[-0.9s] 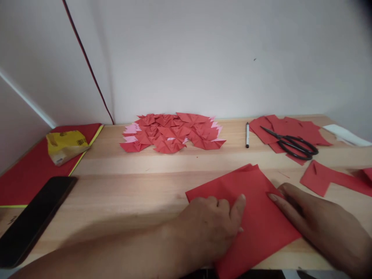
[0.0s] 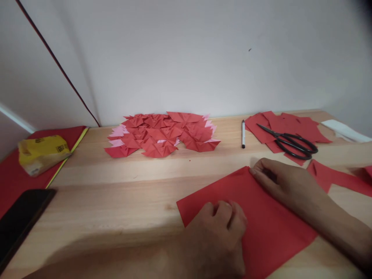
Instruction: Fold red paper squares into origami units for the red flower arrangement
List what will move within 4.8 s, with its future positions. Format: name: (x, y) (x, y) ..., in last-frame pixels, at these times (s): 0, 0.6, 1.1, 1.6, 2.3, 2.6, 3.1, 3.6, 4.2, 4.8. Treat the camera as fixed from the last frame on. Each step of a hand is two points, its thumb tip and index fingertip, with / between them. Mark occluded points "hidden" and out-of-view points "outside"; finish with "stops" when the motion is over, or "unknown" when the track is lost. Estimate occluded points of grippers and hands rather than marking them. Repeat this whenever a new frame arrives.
red paper sheet: (249, 222) (247, 221) (243, 223) (242, 224) (235, 224) (232, 228) (233, 228) (231, 223) stops
left hand: (239, 237)/(236, 219) (243, 238)/(251, 214) (242, 227)/(254, 199) (249, 226)/(248, 185) (240, 230)/(229, 194) (213, 251)/(200, 210) (210, 229)/(204, 220) (244, 224)/(238, 186) (242, 221)/(235, 184) (244, 221)/(238, 185)
right hand: (253, 171)/(264, 180) (250, 170)/(259, 178) (247, 169)/(256, 175) (253, 171)/(256, 175) (251, 197)/(238, 175) (247, 197)/(237, 175) (241, 195)/(234, 172) (243, 195)/(233, 173) (306, 219)/(287, 183) (259, 204)/(247, 182)

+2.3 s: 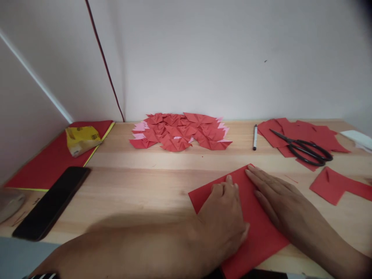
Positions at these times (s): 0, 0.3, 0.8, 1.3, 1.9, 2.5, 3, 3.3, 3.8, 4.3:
left hand: (246, 219)/(238, 188) (220, 233)/(209, 198) (219, 212)/(213, 205) (251, 214)/(247, 182) (249, 211)/(244, 180) (251, 211)/(247, 181) (249, 202)/(244, 184) (251, 200)/(248, 175) (250, 200)/(247, 173) (252, 201)/(259, 183)
right hand: (259, 193)/(248, 172) (255, 193)/(247, 172) (249, 190)/(244, 170) (251, 190)/(243, 170) (310, 212)/(295, 179) (266, 198)/(256, 180) (253, 188)/(244, 170) (256, 188)/(244, 173) (303, 227)/(300, 194) (295, 245)/(288, 209)

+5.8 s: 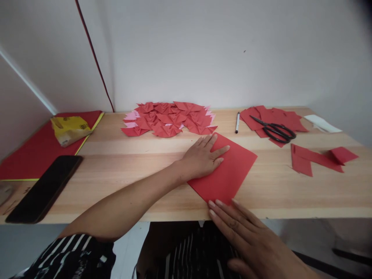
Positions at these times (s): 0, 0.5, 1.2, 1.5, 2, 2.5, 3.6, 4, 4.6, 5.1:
red paper sheet: (221, 167) (220, 171) (219, 171) (221, 172) (217, 168) (212, 169) stops
left hand: (224, 159)/(228, 147) (224, 160)/(228, 148) (224, 160)/(229, 148) (224, 163)/(226, 150) (229, 226)/(225, 178) (218, 236)/(226, 198) (210, 239)/(227, 214) (206, 239)/(227, 215) stops
right hand: (231, 245)/(210, 217) (245, 199)/(238, 171) (243, 201)/(236, 173) (226, 235)/(215, 202) (224, 233)/(213, 202) (243, 181)/(237, 157) (243, 181)/(240, 165) (234, 183)/(246, 187) (239, 164)/(258, 166) (249, 150)/(262, 155)

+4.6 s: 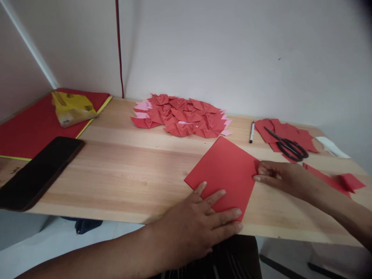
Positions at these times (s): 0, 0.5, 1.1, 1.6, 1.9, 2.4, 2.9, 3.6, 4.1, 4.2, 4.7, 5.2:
red paper sheet: (224, 177) (224, 176) (225, 176) (225, 177) (225, 176) (227, 176) (237, 178) (221, 181) stops
left hand: (217, 249)/(240, 227) (216, 251)/(240, 229) (213, 249)/(240, 226) (217, 242)/(237, 227) (217, 241)/(237, 227) (218, 241)/(239, 228) (215, 235)/(227, 220) (221, 254)/(219, 199) (199, 258)/(206, 204) (188, 256)/(200, 205) (210, 216)/(214, 186) (214, 198)/(214, 171)
right hand: (253, 175)/(272, 180) (265, 162)/(278, 170) (256, 245)/(240, 229) (263, 214)/(250, 198) (265, 187)/(256, 175) (262, 218)/(247, 195) (263, 214)/(256, 187) (235, 237)/(231, 202) (240, 242)/(234, 208) (248, 240)/(243, 207) (248, 219)/(250, 186) (207, 218)/(211, 185)

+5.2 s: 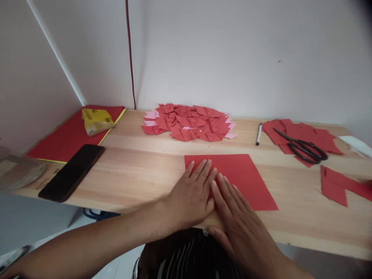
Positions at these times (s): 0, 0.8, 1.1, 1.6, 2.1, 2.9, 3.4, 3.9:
red paper sheet: (226, 181) (225, 181) (224, 181) (218, 199) (237, 206) (221, 173) stops
left hand: (217, 199)/(217, 173) (216, 231)/(221, 190) (214, 234)/(219, 198) (204, 241)/(209, 235) (200, 161)/(208, 162) (202, 168)/(204, 156) stops
right hand: (211, 219)/(212, 185) (246, 237)/(247, 198) (224, 240)/(215, 206) (240, 246)/(231, 222) (274, 168)/(273, 170) (206, 171)/(203, 155) (207, 173)/(205, 154) (213, 171)/(219, 150)

